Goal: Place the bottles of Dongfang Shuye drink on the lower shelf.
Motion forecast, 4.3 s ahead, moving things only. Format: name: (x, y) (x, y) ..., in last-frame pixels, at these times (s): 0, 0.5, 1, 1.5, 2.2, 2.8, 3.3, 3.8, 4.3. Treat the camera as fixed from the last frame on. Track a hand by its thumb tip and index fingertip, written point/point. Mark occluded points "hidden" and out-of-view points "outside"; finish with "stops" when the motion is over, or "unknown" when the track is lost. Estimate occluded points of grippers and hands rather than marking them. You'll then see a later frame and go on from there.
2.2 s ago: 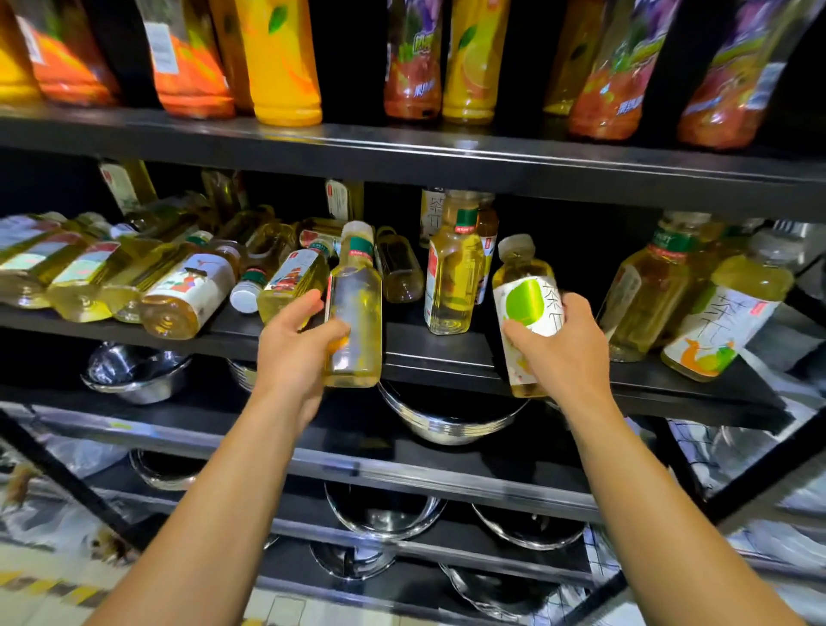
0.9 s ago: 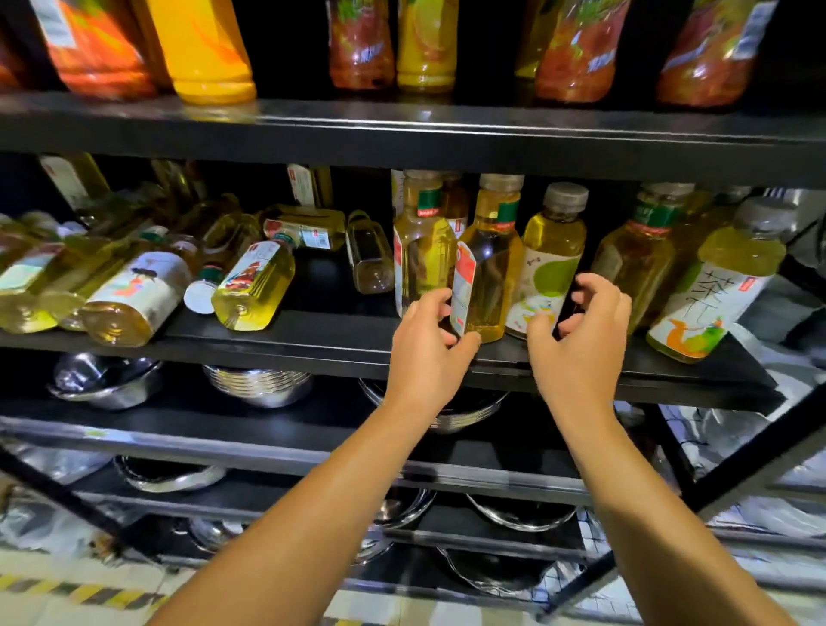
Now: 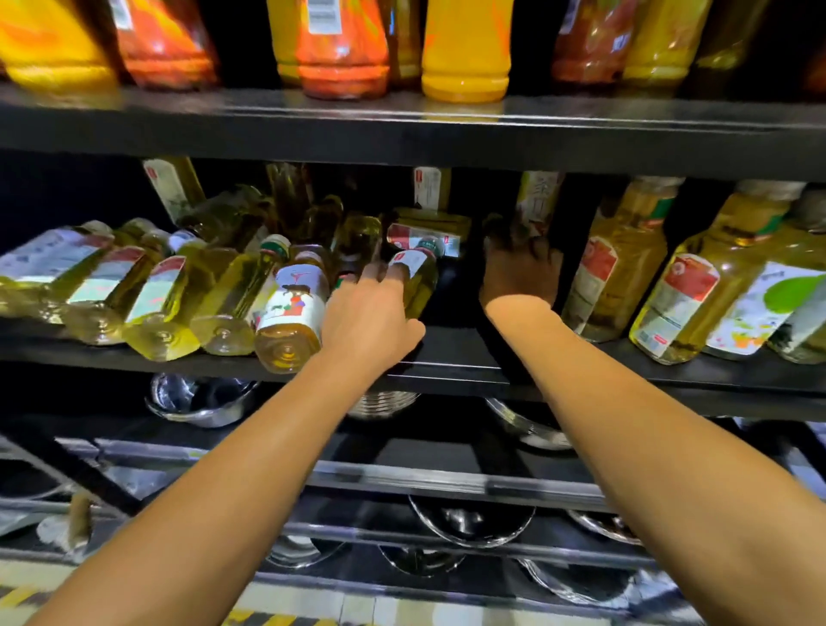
green-collared yellow tea bottle: (410, 274) (410, 280) (420, 263) (467, 262) (500, 223) stops
green-collared dark tea bottle: (503, 239) (514, 274) (499, 267) (537, 255) (543, 247) stops
green-collared amber tea bottle: (355, 245) (355, 245) (355, 245) (355, 245) (355, 245) (365, 253) (344, 255) (322, 261) (336, 256)
red-labelled yellow tea bottle: (429, 234) (429, 234) (429, 234) (429, 234) (429, 234) (429, 234) (429, 234) (398, 233) (407, 260)
left hand: (412, 321)/(395, 265) (428, 304)/(393, 247) (445, 305)/(395, 231) (486, 324)/(432, 250) (435, 282)/(431, 252) (373, 299)/(364, 284) (374, 254)/(331, 213) (311, 239)/(277, 206) (334, 239)/(306, 212)
right hand: (492, 279)/(500, 224) (467, 307)/(501, 278) (471, 297)/(510, 282) (508, 304)/(552, 289) (505, 321)/(528, 315) (432, 302)/(440, 252) (365, 315)/(378, 252) (395, 244)/(412, 225) (389, 270)/(417, 253)

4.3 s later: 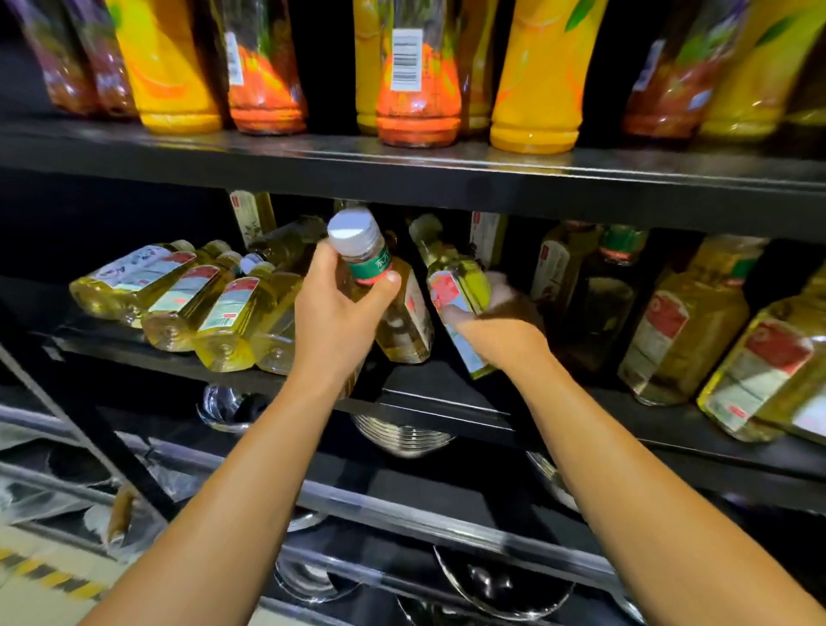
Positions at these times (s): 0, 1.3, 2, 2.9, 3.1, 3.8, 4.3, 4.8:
green-collared amber tea bottle: (390, 290) (490, 284) (490, 284) (490, 284) (490, 284) hidden hidden hidden
red-labelled yellow tea bottle: (458, 299) (552, 315) stops
tea bottle with white and yellow-fruit label: (340, 345) (340, 345) (313, 334) (359, 320) (369, 333) (465, 307) (486, 289) (486, 289)
green-collared yellow tea bottle: (277, 336) (277, 336) (263, 312) (290, 313) (295, 312) (433, 276) (417, 265) (417, 265)
red-labelled yellow tea bottle: (236, 320) (236, 320) (236, 320) (236, 320) (236, 320) (236, 320) (236, 320) (238, 293)
left hand: (391, 275)/(368, 247) (332, 308)/(332, 289) (327, 312)/(286, 315) (330, 328)/(305, 303) (339, 358)/(305, 274) (437, 316)/(424, 267) (338, 305)/(337, 288) (265, 328)/(245, 297)
right hand: (439, 307)/(469, 292) (428, 369)/(445, 335) (339, 338)/(382, 313) (359, 343)/(413, 316) (365, 361)/(411, 318) (450, 330)/(506, 312) (404, 321)/(437, 316) (354, 290)/(367, 242)

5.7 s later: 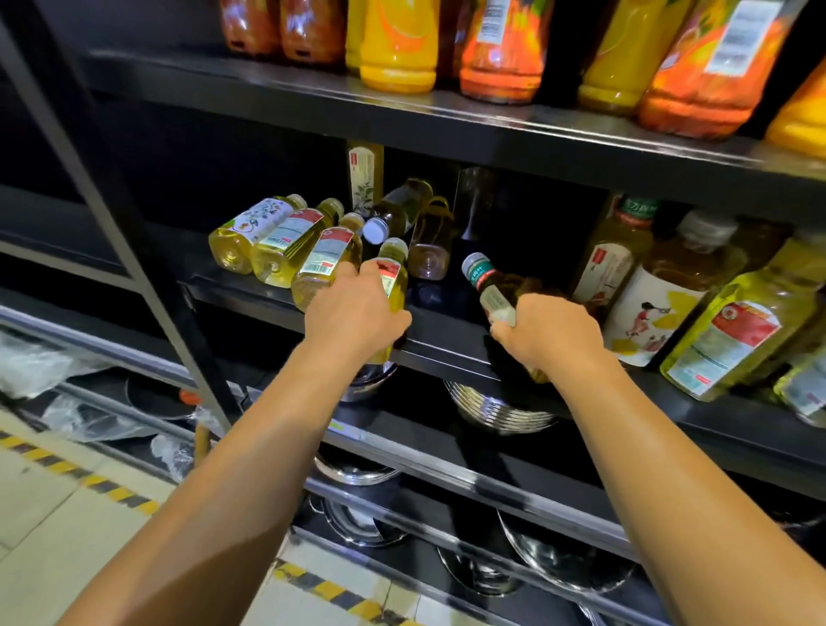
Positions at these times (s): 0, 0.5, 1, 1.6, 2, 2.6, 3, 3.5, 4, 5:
red-labelled yellow tea bottle: (385, 290) (389, 325) (512, 293) (541, 252) (539, 245) (539, 245) (539, 245) (539, 245) hidden hidden
red-labelled amber tea bottle: (328, 262) (328, 262) (328, 262) (328, 262) (335, 248) (324, 263) (328, 269) (373, 283) (469, 254) (461, 243)
green-collared tea bottle with pale label: (506, 303) (519, 294) (603, 304) (597, 274) (590, 280) stops
green-collared tea bottle with flower label: (431, 239) (431, 239) (431, 239) (431, 239) (431, 239) (427, 270) (440, 305) (494, 296) (535, 276) (533, 271)
left hand: (404, 309)/(368, 270) (385, 363)/(361, 308) (511, 361)/(494, 279) (524, 310)/(507, 247) (352, 288)/(330, 243) (330, 301)/(317, 258) (335, 304)/(301, 279) (387, 338)/(377, 297) (467, 296)/(448, 271) (268, 223)/(256, 221)
right hand: (494, 319)/(526, 312) (507, 335)/(545, 303) (567, 339)/(611, 316) (578, 319)/(620, 312) (422, 256)/(447, 225) (427, 308)/(458, 277) (422, 319)/(464, 305) (464, 334)/(518, 278) (500, 302)/(562, 289) (275, 230)/(287, 269)

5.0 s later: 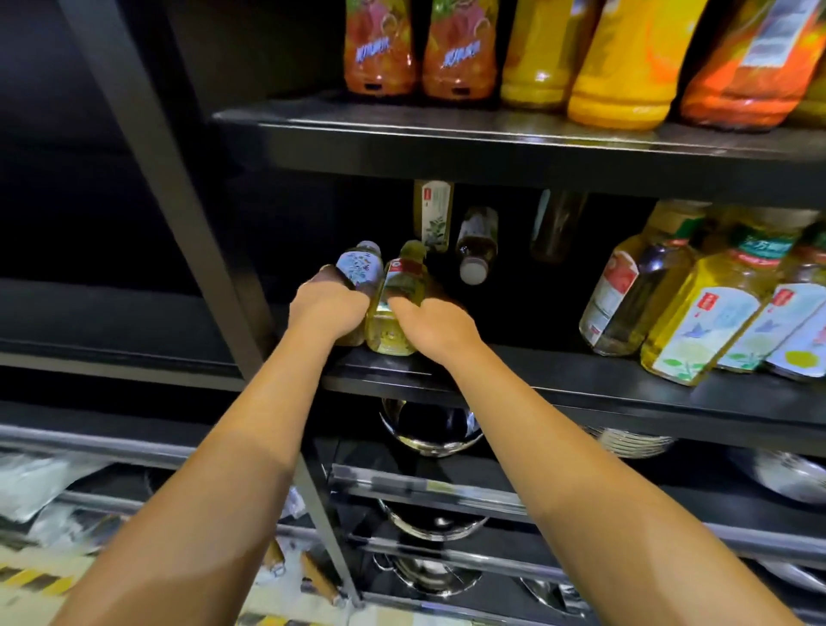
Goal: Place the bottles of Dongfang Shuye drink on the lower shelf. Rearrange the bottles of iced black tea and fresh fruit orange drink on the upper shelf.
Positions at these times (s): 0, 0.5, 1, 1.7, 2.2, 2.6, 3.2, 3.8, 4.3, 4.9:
red-labelled yellow tea bottle: (398, 299) (436, 327) (435, 269) (421, 261) stops
tea bottle with white floral label: (355, 281) (377, 327) (372, 269) (359, 254) (361, 255) (367, 263) stops
white-capped tea bottle with white label: (476, 243) (476, 243) (476, 243) (475, 244) (478, 261) (514, 291) (513, 282) (515, 290) stops
purple-capped iced black tea bottle: (379, 48) (379, 48) (379, 48) (379, 48) (379, 48) (379, 48) (379, 48) (379, 48) (379, 48) outside
left hand: (370, 283)/(343, 281) (391, 302)/(377, 319) (386, 307)/(349, 236) (373, 297)/(339, 258) (375, 295)/(339, 260) (381, 307)/(343, 274) (392, 320)/(351, 279) (480, 241)/(423, 153) outside outside
right hand: (394, 292)/(407, 333) (415, 315)/(444, 328) (418, 314)/(459, 267) (464, 289)/(463, 238) (481, 288)/(485, 254) (515, 226)/(547, 197) (501, 271)/(519, 279) (653, 243)/(666, 191) outside outside

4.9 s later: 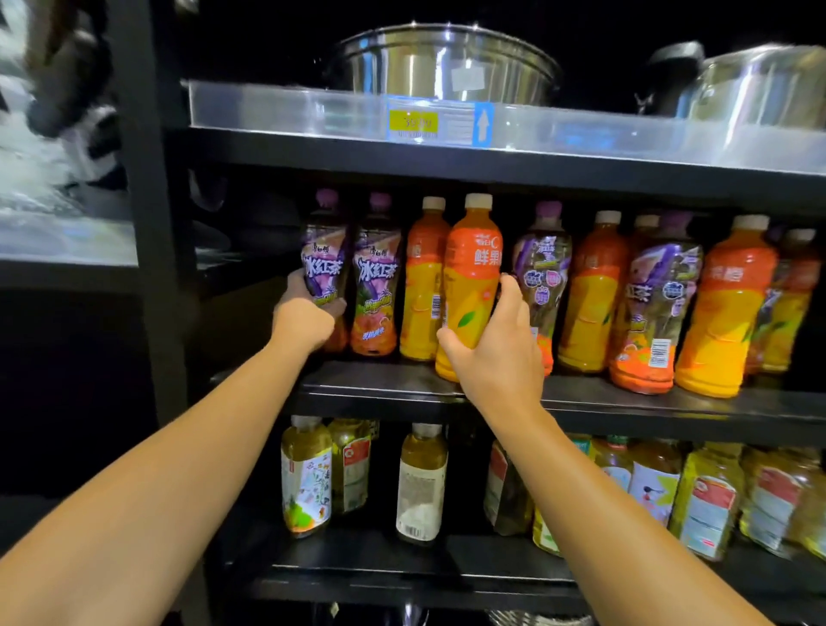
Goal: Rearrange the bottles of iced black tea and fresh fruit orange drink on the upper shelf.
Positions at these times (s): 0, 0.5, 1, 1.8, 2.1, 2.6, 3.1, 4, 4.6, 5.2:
purple-capped iced black tea bottle: (324, 268) (306, 278) (292, 277) (445, 432) (742, 486) outside outside outside stops
purple-capped iced black tea bottle: (376, 275) (380, 274) (360, 273) (551, 427) outside outside outside outside stops
purple-capped iced black tea bottle: (756, 299) (756, 299) (756, 299) (756, 299) (756, 299) (756, 299) (756, 299) (756, 299) (751, 310) outside
purple-capped iced black tea bottle: (657, 303) (657, 303) (657, 303) (657, 303) (657, 303) (657, 303) (657, 303) (657, 303) (657, 303) (672, 290)
left hand: (342, 301)/(310, 276) (321, 305)/(290, 277) (304, 306)/(285, 276) (463, 476)/(457, 433) (779, 560)/(751, 494) outside outside outside (788, 417)/(744, 399) (733, 342)/(684, 307)
right hand: (444, 323)/(506, 271) (346, 315)/(392, 293) (331, 298)/(374, 292) (568, 492)/(600, 502) outside outside outside outside (749, 285)/(769, 291) outside

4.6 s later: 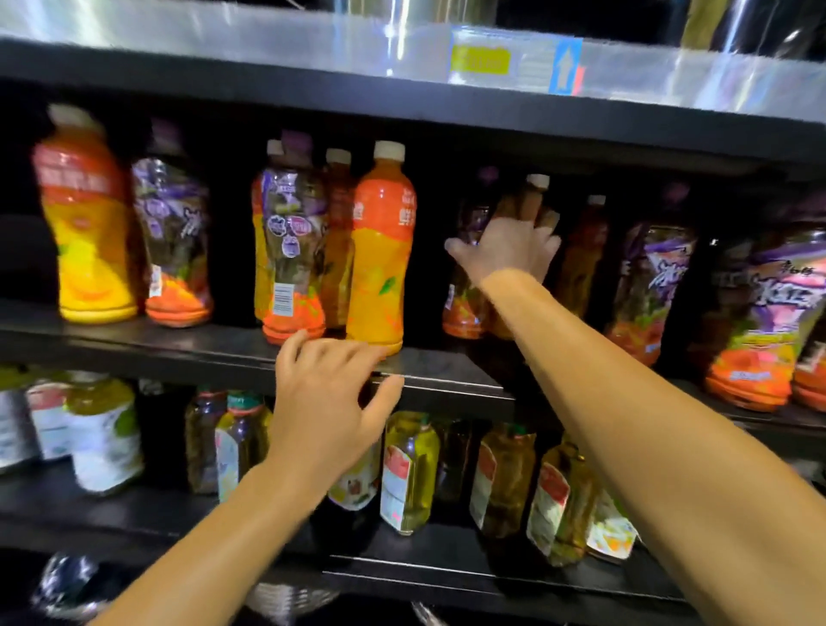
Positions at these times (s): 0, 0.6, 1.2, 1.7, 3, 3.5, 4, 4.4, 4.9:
purple-capped iced black tea bottle: (470, 265) (477, 262) (495, 271) outside outside hidden hidden hidden hidden
purple-capped iced black tea bottle: (293, 239) (294, 226) (268, 252) (688, 300) (750, 294) (710, 320) hidden hidden hidden
purple-capped iced black tea bottle: (172, 226) (172, 226) (172, 226) (172, 226) (172, 226) (172, 226) (172, 226) (177, 225) outside
left hand: (394, 375)/(382, 356) (330, 284)/(289, 243) (298, 304)/(260, 260) (695, 378)/(648, 292) (732, 338)/(661, 288) (352, 375)/(321, 316) (61, 310)/(22, 254) (36, 267)/(4, 217) outside
right hand: (453, 233)/(492, 244) (454, 234)/(515, 182) (460, 306)/(527, 243) (818, 357)/outside outside (426, 354)/(458, 287) (154, 258)/(221, 209) (140, 246)/(211, 206) outside

